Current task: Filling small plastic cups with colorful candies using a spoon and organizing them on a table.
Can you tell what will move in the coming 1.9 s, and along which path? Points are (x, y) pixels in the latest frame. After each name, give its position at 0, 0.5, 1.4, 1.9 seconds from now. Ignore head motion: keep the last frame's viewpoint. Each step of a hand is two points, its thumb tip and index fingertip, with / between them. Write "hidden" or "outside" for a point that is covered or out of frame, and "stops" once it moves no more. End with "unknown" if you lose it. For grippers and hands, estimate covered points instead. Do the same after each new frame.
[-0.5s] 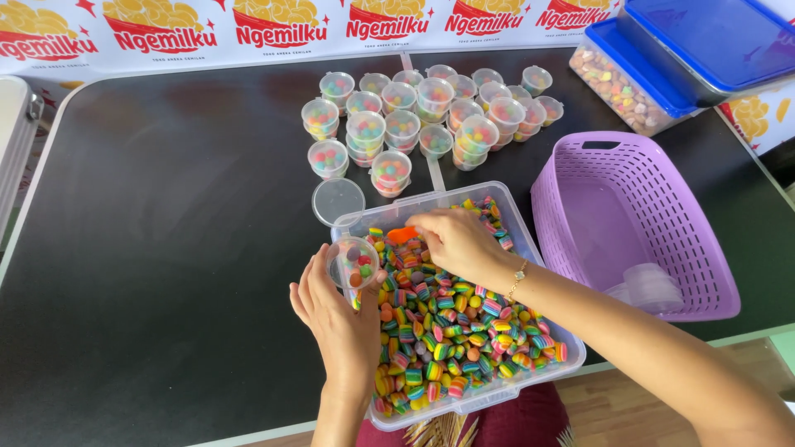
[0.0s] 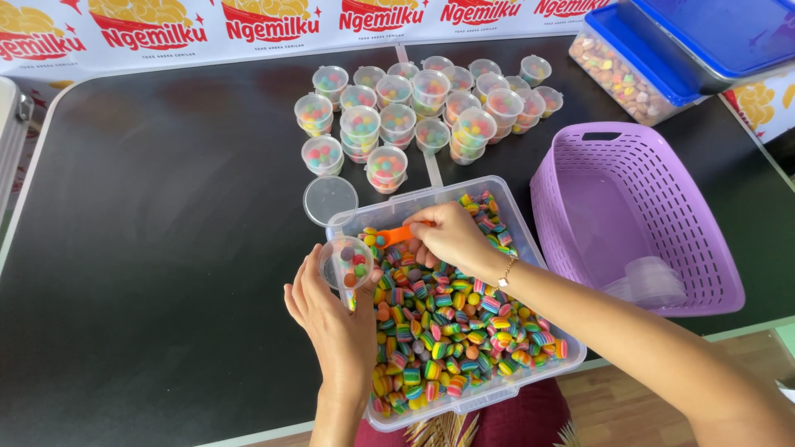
small clear plastic cup with hinged lid: (347, 263) (337, 265) (360, 262) (364, 261)
orange plastic spoon: (394, 236) (372, 234) (396, 210) (439, 224)
scoop of yellow and blue round candies: hidden (354, 234) (376, 211) hidden
left hand: (361, 286)/(321, 250) (365, 273)/(309, 253) (385, 277)/(344, 246) (388, 278)/(347, 245)
right hand: (411, 226)/(402, 230) (388, 230)/(380, 227) (426, 208)/(408, 197) (462, 212)/(441, 216)

